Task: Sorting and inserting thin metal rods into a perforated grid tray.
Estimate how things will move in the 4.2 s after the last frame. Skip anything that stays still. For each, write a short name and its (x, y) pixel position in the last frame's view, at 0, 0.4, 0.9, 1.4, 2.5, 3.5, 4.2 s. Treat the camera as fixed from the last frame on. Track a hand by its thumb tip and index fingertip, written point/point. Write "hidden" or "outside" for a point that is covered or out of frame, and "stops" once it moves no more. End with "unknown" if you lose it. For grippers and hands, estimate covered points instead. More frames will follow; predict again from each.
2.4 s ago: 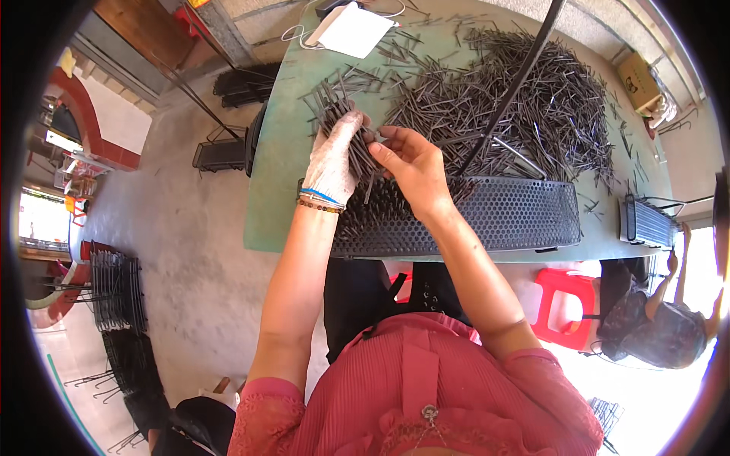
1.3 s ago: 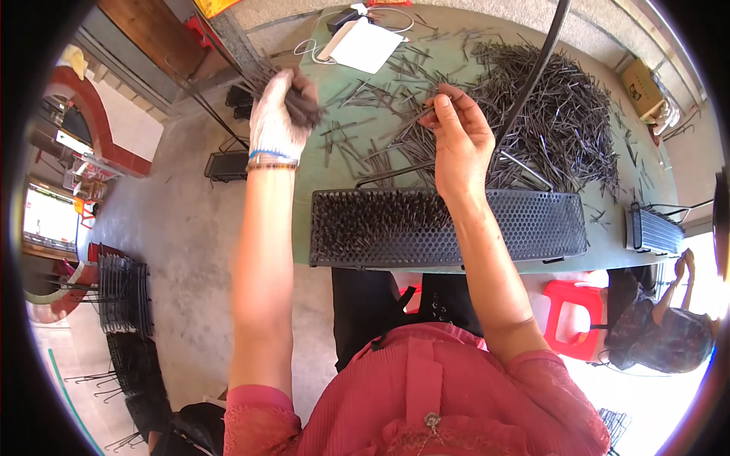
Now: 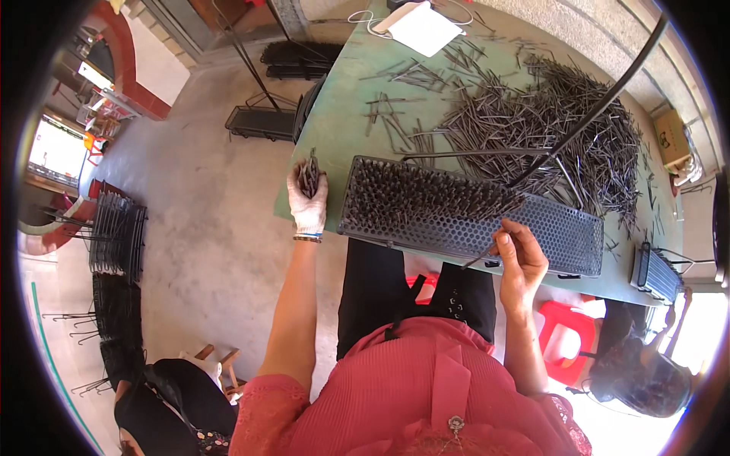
bundle of thin metal rods: (309, 177) (297, 182) (387, 269) (408, 270) (406, 264) (398, 242) (417, 233)
black perforated grid tray: (470, 219) (470, 219) (470, 219) (470, 219) (470, 219) (471, 218) (477, 192)
a few thin metal rods: (481, 255) (469, 249) (472, 196) (447, 193) (434, 205) hidden hidden
left hand: (320, 176)/(294, 160) (318, 180)/(305, 168) (401, 274)/(403, 269) (422, 272)/(423, 270) (422, 273)/(422, 267) (412, 252)/(410, 244) (434, 242)/(430, 230)
right hand: (500, 236)/(501, 221) (490, 232)/(491, 218) (476, 205)/(479, 192) (449, 201)/(450, 188) (439, 213)/(438, 198) (526, 243)/(539, 229) (500, 217)/(504, 209)

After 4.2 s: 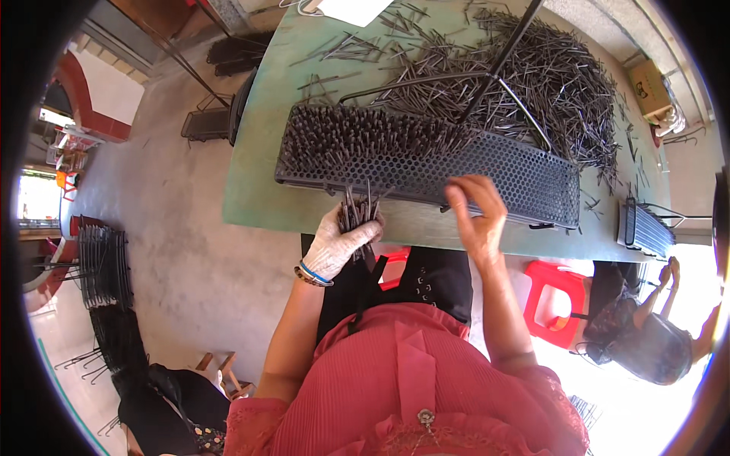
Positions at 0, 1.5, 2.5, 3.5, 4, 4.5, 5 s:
bundle of thin metal rods: (359, 220) (349, 228) (332, 221) (353, 232) (336, 229) (334, 227) (331, 224)
left hand: (378, 227)/(374, 215) (367, 229)/(369, 224) (348, 212)/(338, 202) (371, 238)/(374, 234) (350, 233)/(352, 223) (345, 230)/(350, 220) (343, 223)/(346, 202)
right hand: (451, 190)/(454, 179) (378, 200)/(380, 193) (388, 140)/(393, 128) (394, 145)/(398, 133) (389, 150)/(390, 137) (391, 152)/(391, 136) (388, 155)/(382, 136)

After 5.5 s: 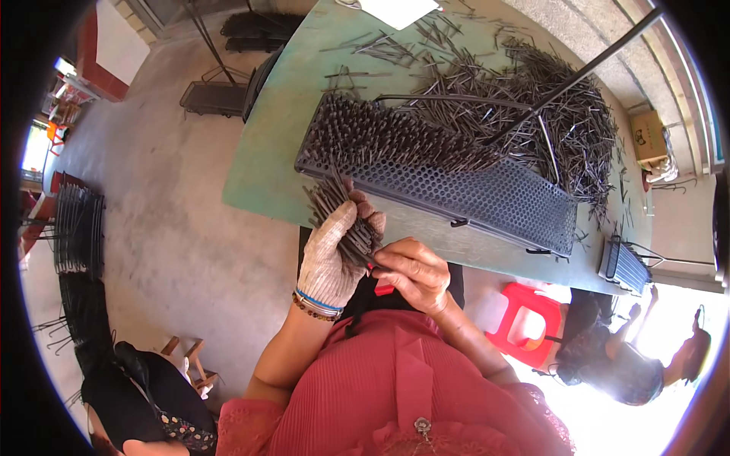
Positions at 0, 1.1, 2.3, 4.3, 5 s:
bundle of thin metal rods: (344, 222) (337, 222) (335, 219) (371, 241) (379, 237)
left hand: (346, 208)/(349, 186) (342, 210)/(348, 207) (338, 203)/(346, 199) (388, 245)/(391, 240) (399, 251)/(403, 237)
right hand: (376, 279)/(377, 257) (405, 144)/(409, 134) (401, 161)/(401, 146) (415, 149)/(410, 132) (399, 209)/(394, 207)

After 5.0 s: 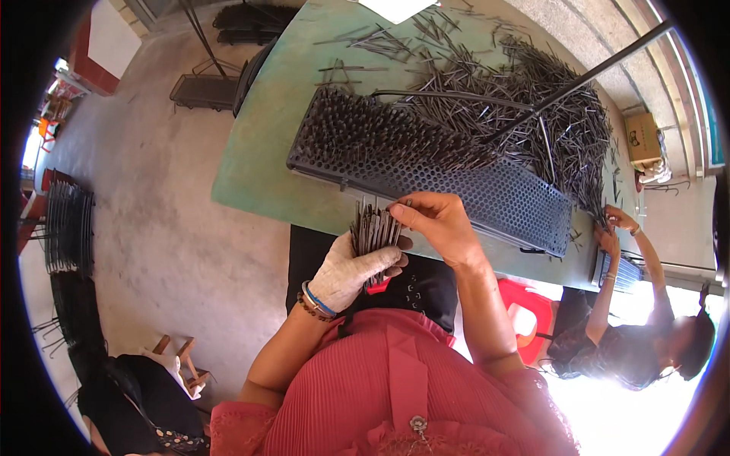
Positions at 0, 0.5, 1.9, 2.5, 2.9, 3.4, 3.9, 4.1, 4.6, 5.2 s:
bundle of thin metal rods: (374, 237) (366, 231) (270, 197) (363, 244) (374, 245) (361, 239) (352, 237) (349, 235) (353, 236) (355, 236)
left hand: (395, 251)/(399, 237) (383, 236)/(381, 221) (286, 189)/(275, 179) (379, 253)/(387, 244) (394, 254)/(398, 248) (381, 247)/(385, 244) (369, 241)/(373, 233) (365, 237)/(369, 231) (370, 243)/(373, 239) (370, 246)/(373, 240)
right hand: (395, 209)/(389, 206) (434, 150)/(439, 139) (411, 171)/(413, 155) (417, 176)/(421, 160) (392, 227)/(388, 222) (394, 212)/(385, 208) (378, 218)/(375, 212) (381, 219)/(379, 213) (403, 156)/(403, 145) (390, 167)/(392, 154)

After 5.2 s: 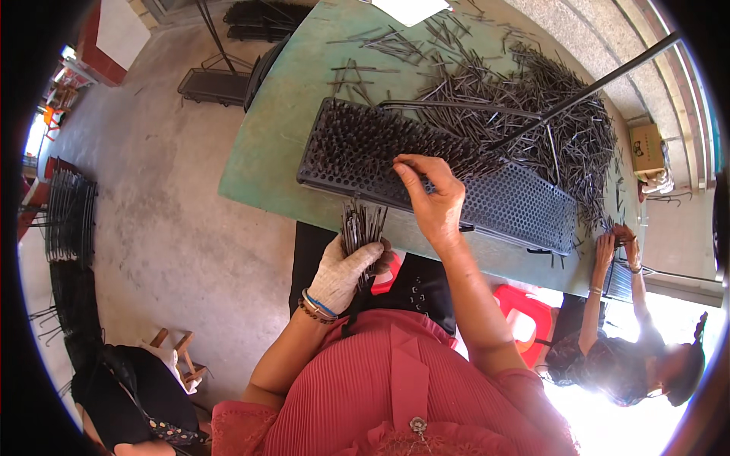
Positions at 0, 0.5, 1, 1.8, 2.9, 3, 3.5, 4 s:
right hand: (400, 168)/(403, 156) (399, 173)/(402, 159) (396, 175)/(403, 166) (394, 203)/(398, 189) (405, 181)/(409, 165) (406, 182)/(410, 166) (415, 189)/(421, 176) (416, 178)/(419, 167)

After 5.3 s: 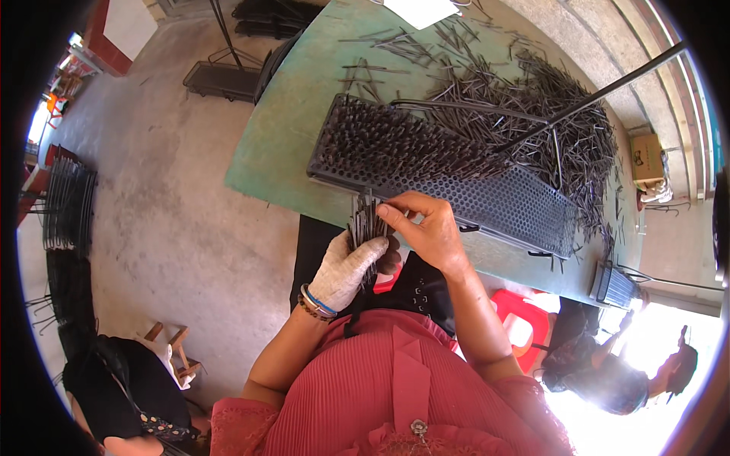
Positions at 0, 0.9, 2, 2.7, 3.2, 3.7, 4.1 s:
bundle of thin metal rods: (367, 231) (341, 230) (343, 231) (344, 230) stops
left hand: (382, 241)/(392, 238) (359, 231)/(364, 227) stops
right hand: (386, 209)/(389, 197) (396, 149)/(394, 139) (383, 168)/(382, 155) (391, 166)/(392, 154) (401, 161)/(406, 149) (399, 167)/(401, 156) (392, 181)/(392, 172)

